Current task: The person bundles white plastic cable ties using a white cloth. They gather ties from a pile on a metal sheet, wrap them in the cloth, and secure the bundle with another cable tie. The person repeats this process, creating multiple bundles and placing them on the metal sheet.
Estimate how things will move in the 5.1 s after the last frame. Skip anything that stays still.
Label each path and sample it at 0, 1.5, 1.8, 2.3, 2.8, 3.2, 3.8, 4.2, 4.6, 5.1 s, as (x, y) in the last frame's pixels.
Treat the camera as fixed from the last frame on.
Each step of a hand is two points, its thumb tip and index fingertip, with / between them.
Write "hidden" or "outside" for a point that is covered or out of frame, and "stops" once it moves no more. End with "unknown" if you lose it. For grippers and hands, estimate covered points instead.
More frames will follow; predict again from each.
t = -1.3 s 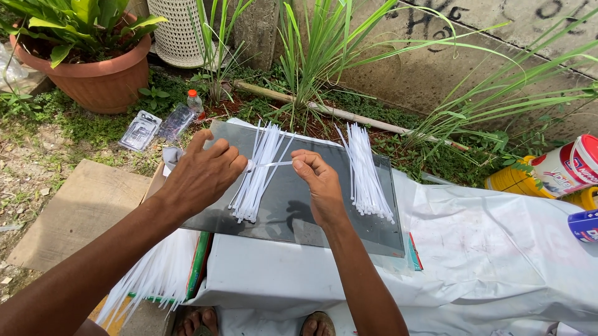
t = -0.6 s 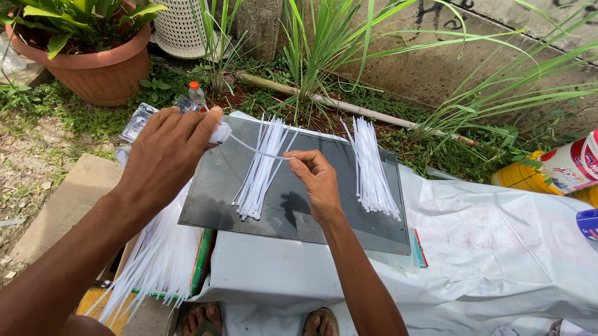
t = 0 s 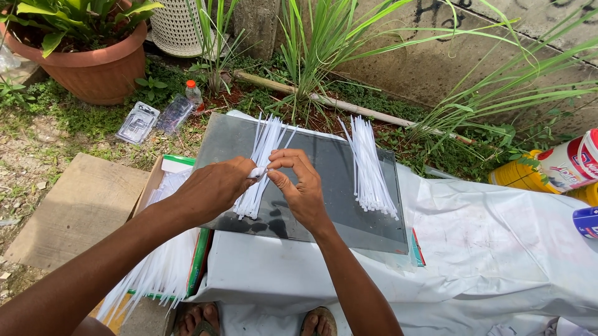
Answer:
white cloth: (254, 173) (232, 186) (210, 178) (240, 191) (235, 189) (204, 171) (172, 229) (187, 218) (191, 196) (243, 170)
white cable tie: (220, 170) (268, 168) hidden hidden hidden hidden hidden hidden hidden hidden
white cable tie: hidden hidden hidden hidden hidden (131, 263) (251, 175) (243, 151) (198, 98) (226, 122)
left hand: (253, 182)/(248, 180) (226, 196)/(244, 187) (207, 188)/(221, 183) (232, 194)/(250, 195) (224, 193)/(245, 193) (202, 179)/(216, 175) (235, 192)/(227, 199) (232, 175)/(225, 184) (208, 138)/(210, 148) (239, 177)/(253, 161)
right hand: (269, 171)/(268, 168) (255, 198)/(257, 195) (233, 211)/(233, 209) (173, 273)/(167, 269) (168, 260)/(159, 266) (154, 244)/(147, 246) (288, 138)/(284, 136) (275, 142)/(274, 131) (218, 193)/(217, 196) (264, 170)/(268, 180)

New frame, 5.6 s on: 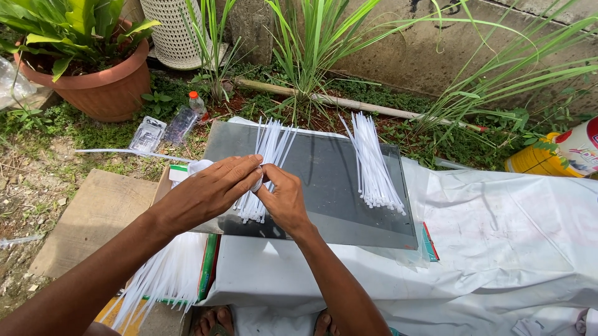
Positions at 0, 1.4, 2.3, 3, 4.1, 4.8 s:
white cloth: (200, 169) (249, 174) (205, 162) (263, 174) (235, 213) (219, 219)
white cable tie: (170, 158) (168, 153) (323, 124) (222, 159) (209, 175) (174, 167)
left hand: (238, 188)/(261, 174) (239, 170)/(236, 168) (209, 150)/(204, 138) (257, 177)/(266, 154) (242, 174)/(240, 175) (241, 176)/(234, 178)
right hand: (251, 180)/(256, 184) (255, 174)/(256, 171) (358, 130)/(356, 136) (267, 171)/(262, 172) (261, 175)/(260, 185) (256, 183)/(253, 180)

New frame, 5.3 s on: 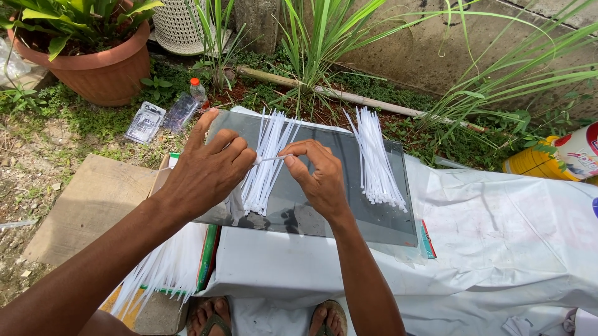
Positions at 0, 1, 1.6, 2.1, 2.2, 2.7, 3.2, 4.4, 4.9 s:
white cloth: (235, 198) (267, 157) (242, 195) (197, 153) (198, 162) (271, 158) (246, 153) (272, 158) (243, 154)
white cable tie: (220, 164) (217, 152) (172, 151) (286, 141) (299, 136) (250, 138) (278, 101) (204, 135) (208, 153)
left hand: (249, 158)/(244, 156) (272, 172)/(277, 158) (250, 165)/(251, 164) (228, 144)/(217, 145) (219, 137)/(208, 140) (264, 155)/(271, 146) (254, 154)/(251, 155) (257, 159)/(270, 157) (231, 133)/(236, 156)
right hand: (287, 155)/(282, 156) (282, 153)/(279, 156) (273, 164)/(267, 172) (367, 133)/(360, 141) (384, 131)/(377, 137) (292, 152)/(289, 158) (337, 147)/(334, 146) (281, 165)/(281, 177) (317, 150)/(313, 159)

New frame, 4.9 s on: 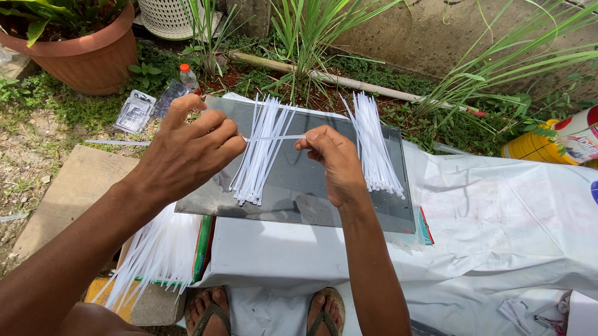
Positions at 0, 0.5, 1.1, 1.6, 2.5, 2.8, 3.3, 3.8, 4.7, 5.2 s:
white cloth: (234, 142) (182, 155) (202, 158) (219, 150) (224, 156) (212, 146) (195, 144) (217, 176) (161, 97) (227, 122)
white cable tie: (196, 141) (354, 67) (270, 151) hidden hidden hidden hidden hidden hidden hidden
white cable tie: hidden hidden hidden hidden hidden (136, 261) (178, 205) (207, 202) (156, 87) (199, 131)
left hand: (219, 119)/(226, 143) (174, 100)/(168, 120) (204, 129)/(199, 124) (219, 155)/(219, 127) (224, 156)/(207, 136) (200, 144)/(204, 127) (198, 141)/(187, 128) (227, 160)/(223, 159) (137, 70)/(126, 74) (224, 122)/(235, 97)
right hand: (311, 137)/(308, 145) (418, 109)/(418, 112) (260, 185)/(263, 188) (182, 249)/(183, 257) (165, 257)/(163, 253) (158, 239)/(161, 238) (214, 156)/(213, 150) (244, 129)/(246, 123) (248, 160)/(248, 162) (241, 156)/(239, 158)

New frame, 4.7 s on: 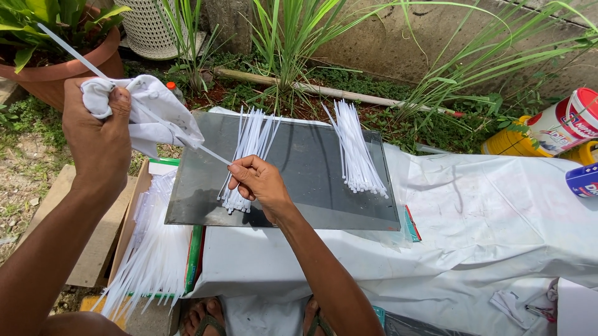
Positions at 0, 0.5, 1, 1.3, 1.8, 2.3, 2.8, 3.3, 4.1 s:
white cloth: (145, 112) (209, 132) (234, 165) (233, 166) (223, 167) (178, 116) (196, 131) (184, 135) (170, 129)
white cable tie: (140, 103) (183, 142) (172, 180) (148, 161) (184, 159) (263, 97) (191, 141) (174, 159) (201, 154)
left hand: (121, 89)/(110, 92) (207, 132)/(215, 109) (233, 165)/(232, 157) (229, 168)/(227, 163) (222, 163)/(217, 159) (177, 121)/(169, 108) (241, 156)/(251, 153) (232, 153)/(233, 159) (217, 149)/(212, 152)
right hand: (232, 168)/(232, 170) (225, 164)/(223, 166) (239, 158)/(237, 165) (242, 165)/(238, 168) (284, 160)/(278, 160) (329, 144)/(327, 146) (261, 155)/(252, 158) (262, 157)/(259, 161) (284, 161)/(281, 163)

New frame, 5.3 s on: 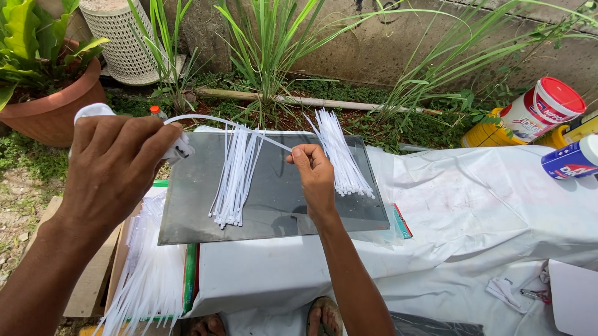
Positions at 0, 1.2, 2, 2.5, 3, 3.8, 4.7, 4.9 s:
white cloth: (140, 135) (226, 160) (241, 164) (238, 164) (234, 175) (223, 189) (222, 211) (228, 189)
white cable tie: (229, 122) (184, 189) (178, 185) (175, 182) (173, 188) (153, 184) (163, 202) (166, 188)
left hand: (162, 130)/(174, 128) (234, 202)/(222, 169) (227, 179)/(229, 163) (230, 176)/(217, 171) (229, 181)/(218, 181) (226, 188)/(217, 190) (232, 194)/(223, 198) (227, 187)/(218, 192)
right hand: (297, 152)/(291, 152) (242, 171)/(237, 170) (244, 172)/(238, 169) (240, 174)/(241, 175) (245, 176)/(245, 179) (236, 182)/(237, 187) (243, 188)/(244, 189) (250, 182)/(252, 188)

